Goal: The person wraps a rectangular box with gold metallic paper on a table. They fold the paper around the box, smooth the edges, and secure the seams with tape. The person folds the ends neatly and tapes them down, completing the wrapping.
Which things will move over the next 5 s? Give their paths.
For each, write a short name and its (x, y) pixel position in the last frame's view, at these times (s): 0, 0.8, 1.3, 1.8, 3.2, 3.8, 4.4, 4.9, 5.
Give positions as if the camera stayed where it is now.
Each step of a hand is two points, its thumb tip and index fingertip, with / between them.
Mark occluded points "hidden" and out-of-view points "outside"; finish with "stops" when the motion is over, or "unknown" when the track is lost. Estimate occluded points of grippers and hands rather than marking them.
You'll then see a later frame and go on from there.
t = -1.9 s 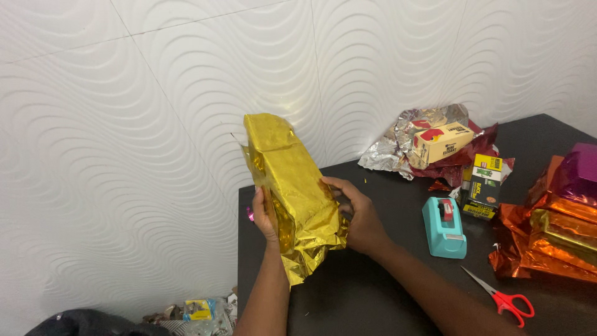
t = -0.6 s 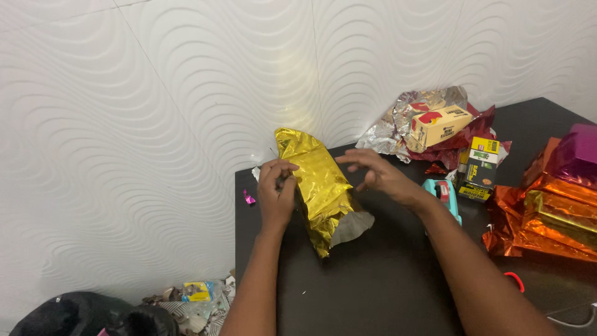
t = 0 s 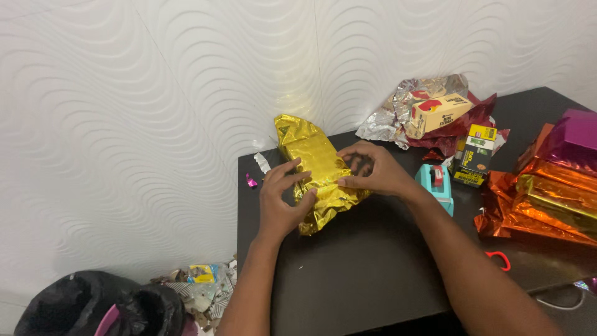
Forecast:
box wrapped in gold metallic paper: (315, 166) (316, 164) (316, 164) (316, 160) (321, 156) (324, 155) stops
left hand: (312, 192)/(308, 175) (315, 193)/(312, 176) (316, 189)/(307, 164) (314, 187)/(296, 159) (324, 179)/(329, 167) (324, 177)/(330, 166) (324, 177)/(329, 166) (327, 175)/(330, 166) (336, 181)/(329, 169)
right hand: (341, 185)/(339, 159) (343, 186)/(355, 169) (342, 184)/(355, 171) (341, 185)/(356, 175) (346, 184)/(354, 177) (362, 200)/(374, 182) (355, 201)/(370, 176) (366, 195)/(372, 176) (365, 196)/(370, 178)

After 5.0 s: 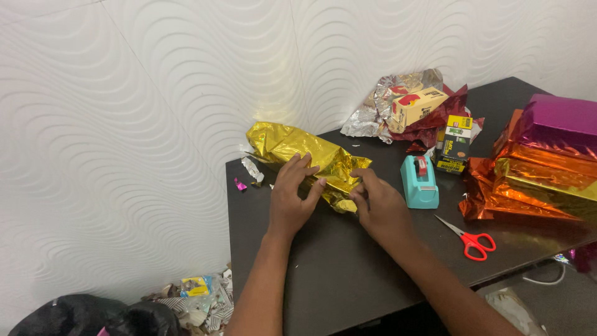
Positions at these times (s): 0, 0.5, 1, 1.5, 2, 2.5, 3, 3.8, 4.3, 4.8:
box wrapped in gold metallic paper: (312, 153) (311, 154) (309, 155) (296, 150) (313, 158) stops
left hand: (323, 180)/(316, 170) (323, 182)/(317, 170) (316, 176)/(311, 166) (338, 172)/(340, 151) (327, 179)/(311, 123) (325, 179)/(308, 127) stops
right hand: (352, 193)/(355, 175) (360, 157)/(364, 146) (347, 173)/(347, 160) (342, 173)/(345, 165) (344, 176)/(347, 168) (345, 177)/(352, 176) (357, 197)/(368, 195) (351, 181)/(352, 174) (339, 193)/(341, 185) (330, 195)/(328, 181)

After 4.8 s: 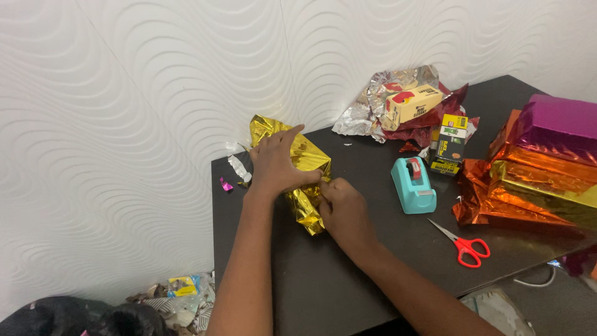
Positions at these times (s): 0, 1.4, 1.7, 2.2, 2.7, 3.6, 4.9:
box wrapped in gold metallic paper: (302, 157) (301, 157) (301, 156) (295, 161) (291, 163) stops
left hand: (316, 178)/(300, 127) (316, 181)/(302, 126) (320, 179)/(301, 121) (290, 159)/(286, 141) (287, 191)/(287, 180) (307, 194)/(286, 169) (305, 187)/(290, 169)
right hand: (321, 198)/(319, 184) (329, 170)/(312, 149) (330, 171)/(315, 156) (323, 174)/(311, 160) (322, 176)/(312, 162) (321, 176)/(311, 160) (314, 182)/(312, 159)

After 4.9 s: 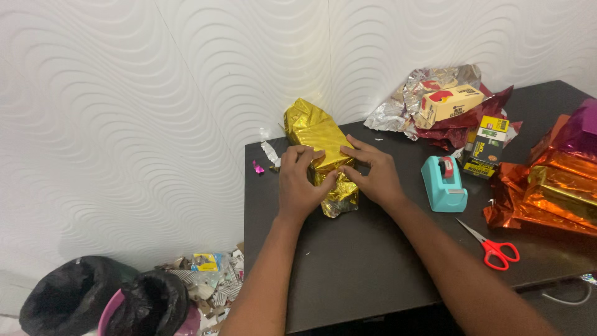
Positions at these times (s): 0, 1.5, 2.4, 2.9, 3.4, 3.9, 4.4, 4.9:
left hand: (334, 174)/(321, 155) (335, 174)/(319, 154) (324, 184)/(309, 169) (322, 181)/(311, 164) (319, 181)/(320, 173) (307, 189)/(327, 172) (316, 191)/(325, 171) (321, 175)/(321, 169)
right hand: (343, 170)/(343, 147) (349, 172)/(352, 151) (349, 171)/(363, 165) (349, 172)/(366, 169) (347, 171)/(353, 168) (354, 166)/(349, 162) (368, 177)/(344, 163) (365, 177)/(341, 163)

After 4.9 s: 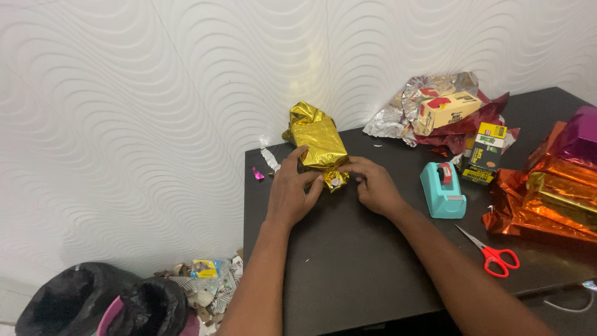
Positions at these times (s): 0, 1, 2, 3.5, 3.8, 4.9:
box wrapped in gold metallic paper: (318, 145) (319, 145) (322, 144) (331, 152) stops
left hand: (321, 180)/(321, 174) (313, 190)/(323, 176) (322, 175)/(319, 170) (315, 184)/(308, 165) (294, 180)/(291, 164) (335, 178)/(307, 146)
right hand: (364, 182)/(340, 168) (358, 184)/(341, 168) (336, 183)/(355, 150) (358, 188)/(360, 136) (373, 165)/(372, 155) (346, 177)/(360, 152)

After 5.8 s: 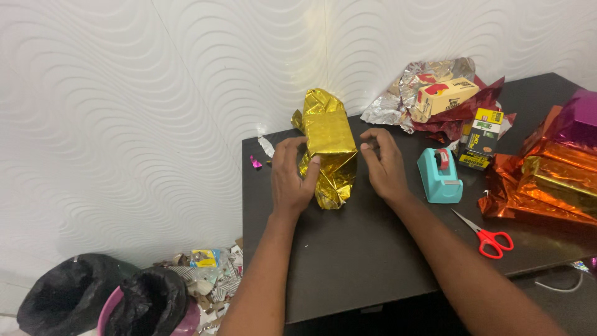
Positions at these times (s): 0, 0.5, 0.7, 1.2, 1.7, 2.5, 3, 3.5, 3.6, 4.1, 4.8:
box wrapped in gold metallic paper: (329, 141) (328, 142) (328, 142) (329, 142) (337, 147) (333, 216) (333, 219) (358, 229) (363, 222) (362, 214) (369, 216)
left hand: (315, 159)/(305, 139) (286, 168)/(289, 145) (299, 157)/(295, 145) (317, 161)/(307, 144) (312, 155)/(298, 137) (311, 211)/(313, 188) (349, 186)/(353, 176) (355, 195)/(343, 181) (351, 178)/(333, 175) (353, 184)/(339, 175) (326, 175)/(310, 158)
right hand: (365, 145)/(365, 135) (368, 170)/(346, 151) (353, 168)/(351, 139) (355, 158)/(355, 135) (370, 154)/(370, 144) (402, 199)/(411, 185) (378, 217)/(379, 199) (380, 204)/(391, 186) (383, 203)/(400, 185) (386, 206)/(391, 187) (399, 210)/(388, 183)

